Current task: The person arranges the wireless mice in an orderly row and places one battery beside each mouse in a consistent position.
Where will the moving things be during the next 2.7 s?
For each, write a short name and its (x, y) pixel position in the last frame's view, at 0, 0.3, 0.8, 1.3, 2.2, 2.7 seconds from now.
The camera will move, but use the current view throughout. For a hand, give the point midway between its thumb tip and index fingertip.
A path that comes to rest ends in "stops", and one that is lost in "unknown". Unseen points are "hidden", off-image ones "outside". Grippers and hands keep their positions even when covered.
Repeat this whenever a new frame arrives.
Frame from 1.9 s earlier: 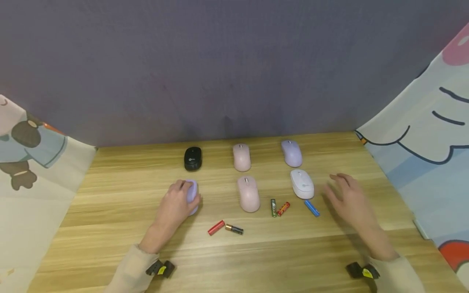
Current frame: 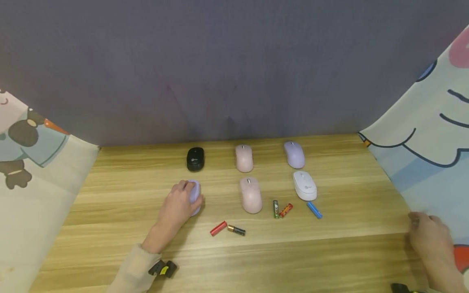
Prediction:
light gray battery: hidden hidden (394, 209) (372, 195) (348, 176) (336, 167)
right hand: (422, 219) (419, 218) (402, 207) (377, 195) (349, 175) (339, 167)

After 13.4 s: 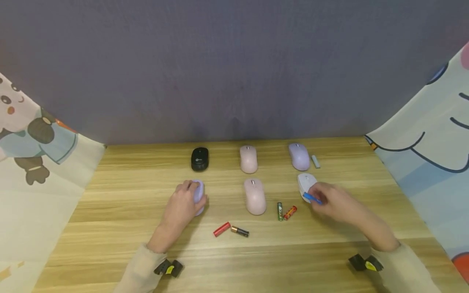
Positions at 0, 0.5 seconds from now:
blue battery: (312, 199) (301, 183)
right hand: (314, 202) (303, 186)

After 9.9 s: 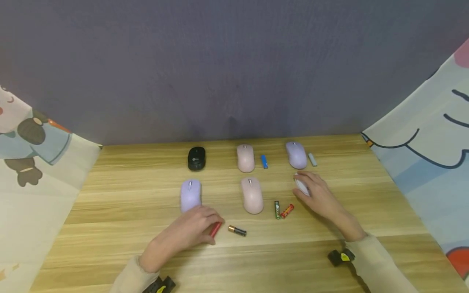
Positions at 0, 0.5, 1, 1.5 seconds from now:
plain red battery: (215, 230) (215, 221) (212, 204) (209, 173)
left hand: (220, 235) (219, 227) (217, 207) (212, 178)

